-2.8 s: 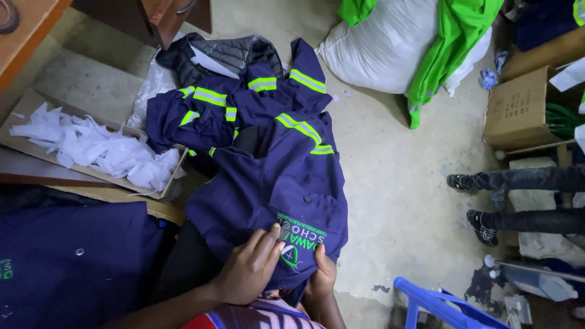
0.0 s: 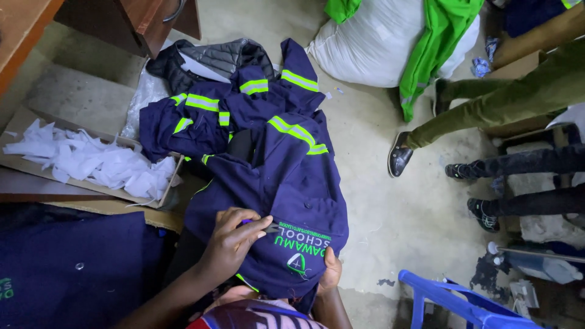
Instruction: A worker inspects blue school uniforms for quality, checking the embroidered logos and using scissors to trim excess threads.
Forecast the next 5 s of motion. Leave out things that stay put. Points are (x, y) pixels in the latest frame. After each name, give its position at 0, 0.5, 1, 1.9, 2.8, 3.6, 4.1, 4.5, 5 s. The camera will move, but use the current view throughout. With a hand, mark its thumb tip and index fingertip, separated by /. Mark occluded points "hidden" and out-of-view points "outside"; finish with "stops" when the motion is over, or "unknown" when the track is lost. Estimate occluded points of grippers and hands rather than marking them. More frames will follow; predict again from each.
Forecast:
purple-handled thread snips: (261, 226) (259, 222) (260, 224) (258, 222) (268, 225) (267, 242) (269, 243) (269, 241) (267, 251)
left hand: (262, 232)/(271, 218) (262, 232)/(270, 214) (261, 233)/(273, 217) (262, 229)/(268, 213) (264, 232)/(271, 219) (275, 253)/(267, 235) (272, 252)/(267, 234) (272, 249)/(269, 235) (270, 261)/(266, 247)

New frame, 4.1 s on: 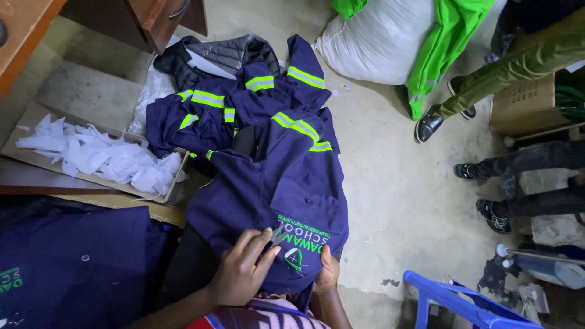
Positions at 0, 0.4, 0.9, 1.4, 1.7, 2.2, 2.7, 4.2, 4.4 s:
left hand: (277, 249)/(272, 231) (276, 246)/(274, 232) (275, 258)/(270, 244) (274, 257)/(271, 243) (272, 252)/(267, 240) (272, 254)/(266, 238) (273, 254)/(271, 240) (280, 255)/(277, 240) (281, 255)/(279, 241)
right hand: (327, 247)/(306, 234) (326, 247)/(308, 235) (324, 241)/(304, 228) (324, 242)/(307, 231) (316, 244)/(304, 233) (320, 243)/(297, 232) (315, 246)/(296, 231) stops

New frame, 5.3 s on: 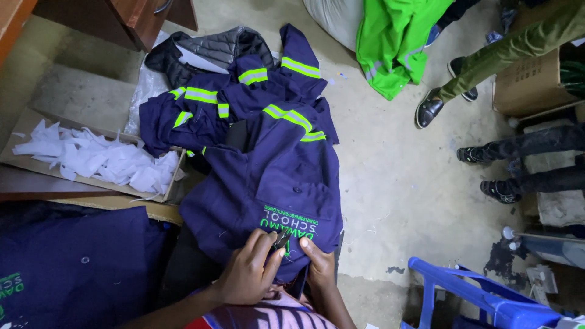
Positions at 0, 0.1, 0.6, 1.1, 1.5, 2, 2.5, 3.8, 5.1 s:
right hand: (301, 238)/(310, 215) (301, 239)/(308, 215) (302, 238)/(310, 217) (302, 239)/(310, 218) (303, 239)/(314, 215) (304, 238)/(313, 215) (304, 237)/(312, 216) (305, 238)/(307, 219) (315, 234)/(322, 212)

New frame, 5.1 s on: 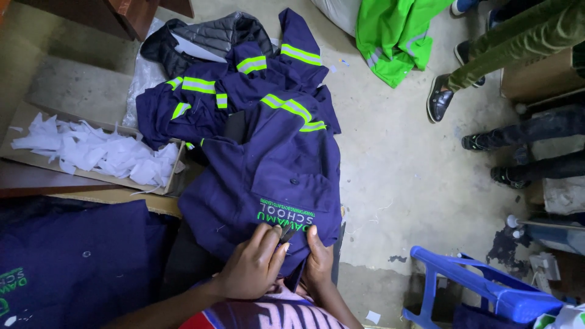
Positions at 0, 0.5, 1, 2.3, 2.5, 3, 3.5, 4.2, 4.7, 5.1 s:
purple-handled thread snips: (282, 237) (279, 236) (281, 234) outside outside hidden hidden hidden hidden hidden
purple lighter: hidden hidden hidden hidden hidden (214, 211) (263, 231) (289, 212) (289, 205) (285, 201)
left hand: (287, 249)/(284, 232) (284, 247)/(281, 229) (286, 245)/(280, 228) outside (71, 104)/(75, 105) (220, 213)/(218, 204) (277, 258)/(306, 258) (286, 214)/(286, 216) (291, 196)/(272, 215) (281, 202)/(299, 207)

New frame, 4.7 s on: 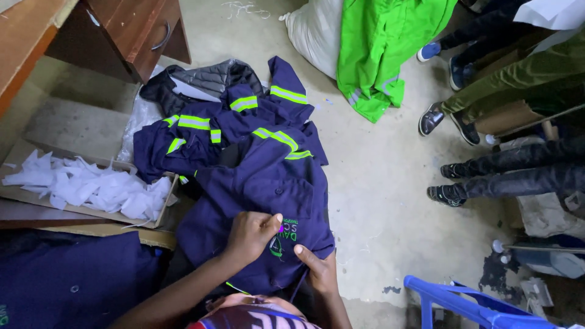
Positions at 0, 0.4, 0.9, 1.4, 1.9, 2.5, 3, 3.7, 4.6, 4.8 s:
purple lighter: (279, 226) (275, 221) (268, 224) (270, 227) (276, 227) (278, 230) (269, 226) (262, 224) (254, 215) (251, 212)
left hand: (281, 216)/(263, 236) (271, 221)/(288, 226) (270, 223)/(271, 241) (270, 219)/(266, 241) (277, 221)/(267, 240) (281, 229)/(268, 243) (271, 223)/(258, 241) (263, 221)/(250, 241) (255, 212)/(247, 228) (251, 210)/(243, 227)

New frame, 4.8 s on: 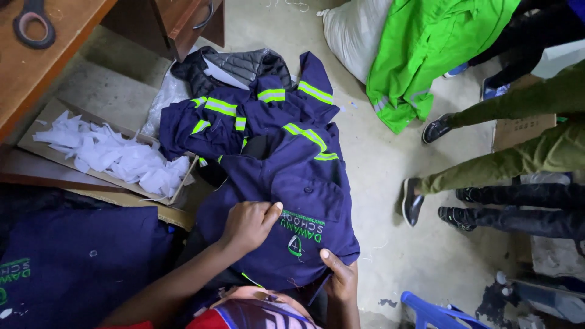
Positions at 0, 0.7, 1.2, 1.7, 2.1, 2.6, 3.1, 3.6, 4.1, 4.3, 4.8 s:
purple lighter: (278, 207) (273, 204) (277, 215) (288, 232) (290, 228) (301, 261) (298, 270) (290, 278) (295, 240) (296, 239) (305, 231)
left hand: (279, 205)/(267, 221) (274, 203)/(261, 217) (279, 212)/(261, 227) (290, 230)/(272, 242) (292, 227)/(274, 241) (305, 288)/(296, 243) (302, 282)/(300, 259) (294, 282)/(287, 303) (293, 239)/(280, 255) (298, 241)/(285, 255) (307, 230)/(299, 243)
right hand: (323, 250)/(329, 224) (325, 249)/(334, 222) (325, 249)/(333, 223) (325, 248)/(333, 221) (326, 249)/(335, 222) (333, 246)/(340, 224) (335, 244)/(339, 223) (336, 243)/(339, 224) (332, 245)/(335, 226) stops

